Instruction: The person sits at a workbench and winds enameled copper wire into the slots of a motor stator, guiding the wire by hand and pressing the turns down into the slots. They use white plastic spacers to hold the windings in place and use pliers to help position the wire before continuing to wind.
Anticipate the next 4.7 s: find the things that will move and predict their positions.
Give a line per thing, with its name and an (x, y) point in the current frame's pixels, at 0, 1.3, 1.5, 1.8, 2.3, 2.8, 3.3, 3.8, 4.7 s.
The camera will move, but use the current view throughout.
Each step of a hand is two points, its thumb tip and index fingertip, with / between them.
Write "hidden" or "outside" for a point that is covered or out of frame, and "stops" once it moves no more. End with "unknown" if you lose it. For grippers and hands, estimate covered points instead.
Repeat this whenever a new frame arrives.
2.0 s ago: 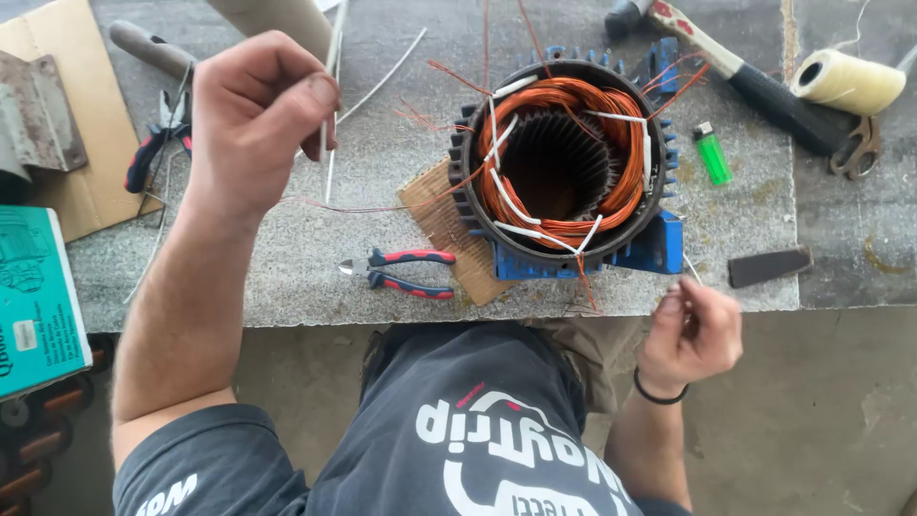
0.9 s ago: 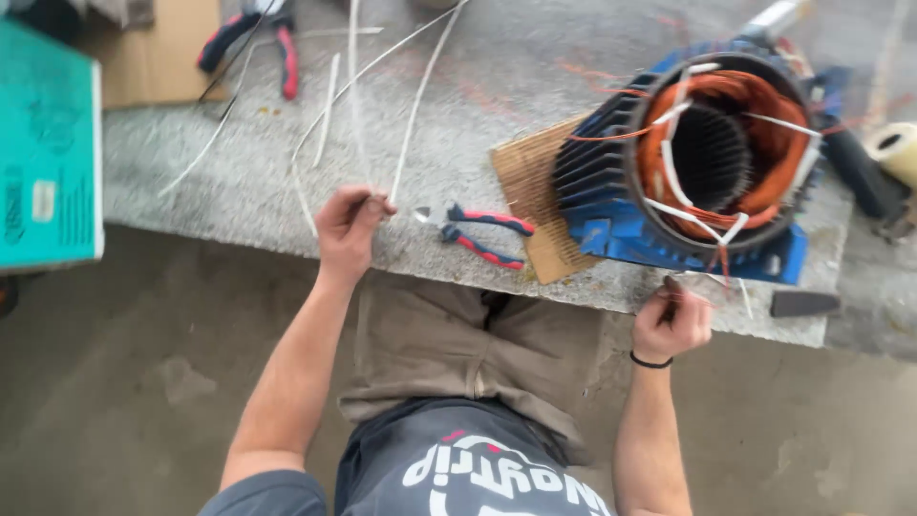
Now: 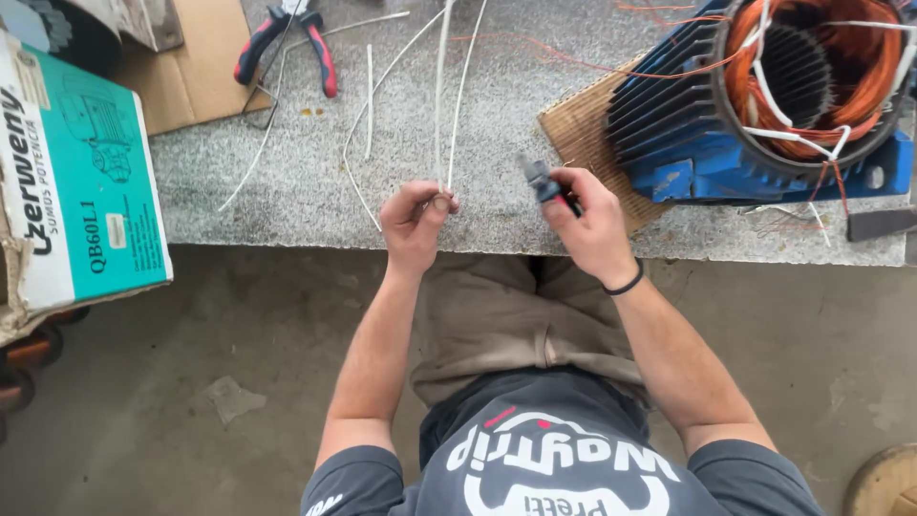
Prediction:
red and blue diagonal cutters: (552, 191) (503, 206) (505, 207) (508, 211) (505, 218) (510, 207) (505, 195) (553, 200) (553, 200)
short white insulating sleeve: (441, 79) (497, 129) (506, 128) (497, 122) (461, 70) (453, 146) (457, 163) (627, 255) outside
long white insulating sleeve: (464, 79) (461, 129) (462, 129) (461, 128) (464, 30) stops
left hand: (440, 198)/(440, 192) (465, 211)/(465, 207) (466, 212)/(467, 209) (467, 213)/(467, 209) (420, 165)/(409, 130) (447, 144)/(450, 122) (447, 168)/(453, 162) (574, 249)/(586, 242) outside
right hand: (543, 203)/(550, 178) (518, 208)/(503, 176) (522, 205)/(506, 179) (519, 201)/(511, 184) (532, 215)/(530, 195) (530, 229)/(547, 179) (524, 233)/(537, 190) (636, 250)/(618, 241) outside

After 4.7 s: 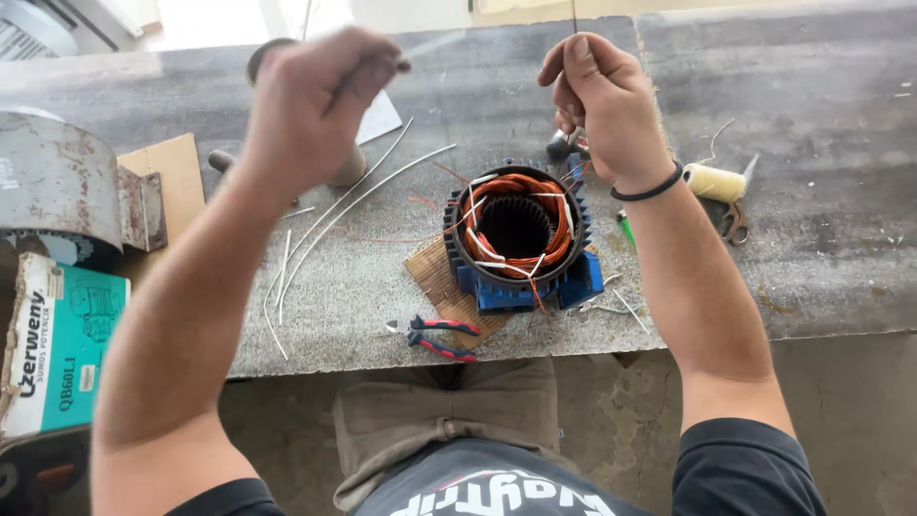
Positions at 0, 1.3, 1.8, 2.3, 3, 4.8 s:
short white insulating sleeve: (423, 50) hidden hidden outside outside (524, 83)
enameled copper lead wire: (575, 20) (568, 0) (567, 7) (566, 10) (578, 16) (537, 135)
right hand: (576, 45)/(548, 81) (590, 27)/(569, 19) (594, 37)/(571, 31) (592, 38)/(569, 35) (598, 35)/(575, 32) (566, 175)/(561, 172)

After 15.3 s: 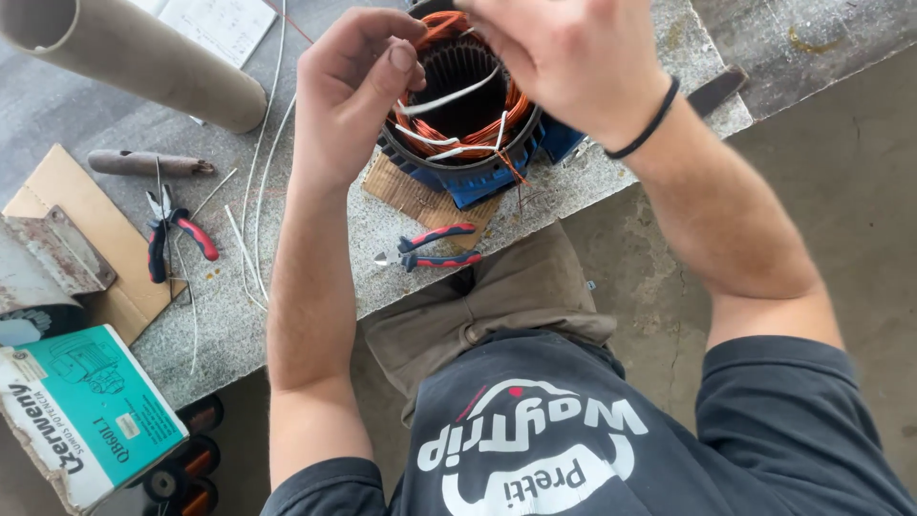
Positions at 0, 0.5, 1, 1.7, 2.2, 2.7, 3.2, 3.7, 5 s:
short white insulating sleeve: (451, 97) (428, 100) (418, 102) (433, 101) (458, 92) (480, 85) (482, 89) (509, 91) (482, 38)
enameled copper lead wire: (437, 40) (420, 82) (420, 87) (431, 87) (450, 60) (468, 54) (468, 57) (530, 2) hidden
left hand: (401, 50)/(415, 38) (396, 108)/(401, 86) (397, 120)/(401, 97) (405, 113)/(407, 93) (402, 92)/(405, 82) (430, 102)/(432, 90) (429, 98)/(432, 87) (471, 64)/(469, 19) (478, 75)/(470, 14)

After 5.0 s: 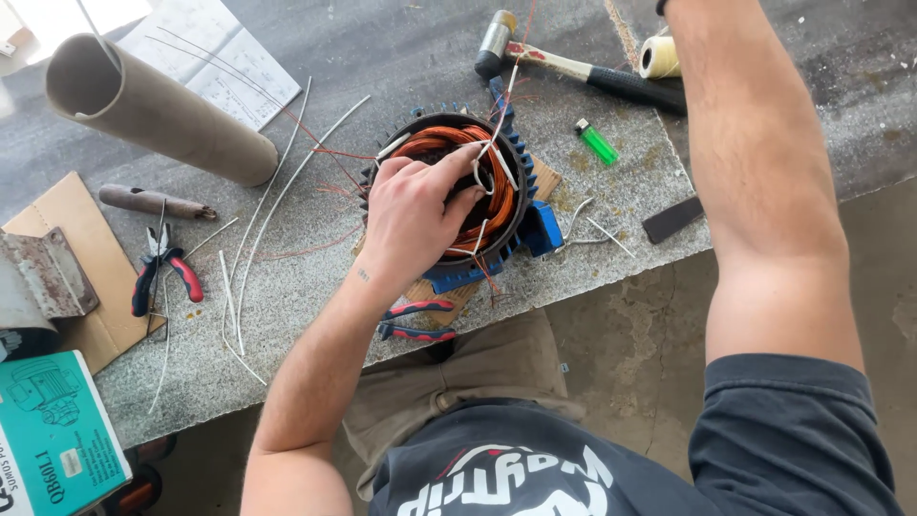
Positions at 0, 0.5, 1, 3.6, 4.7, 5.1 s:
short white insulating sleeve: (484, 165) (453, 96) (493, 163) (444, 169) (432, 173) hidden
left hand: (478, 194)/(475, 145) (451, 142)/(471, 101) (457, 141)/(448, 138) (230, 197)/(243, 195) (352, 294)/(355, 265) (353, 293)/(359, 265)

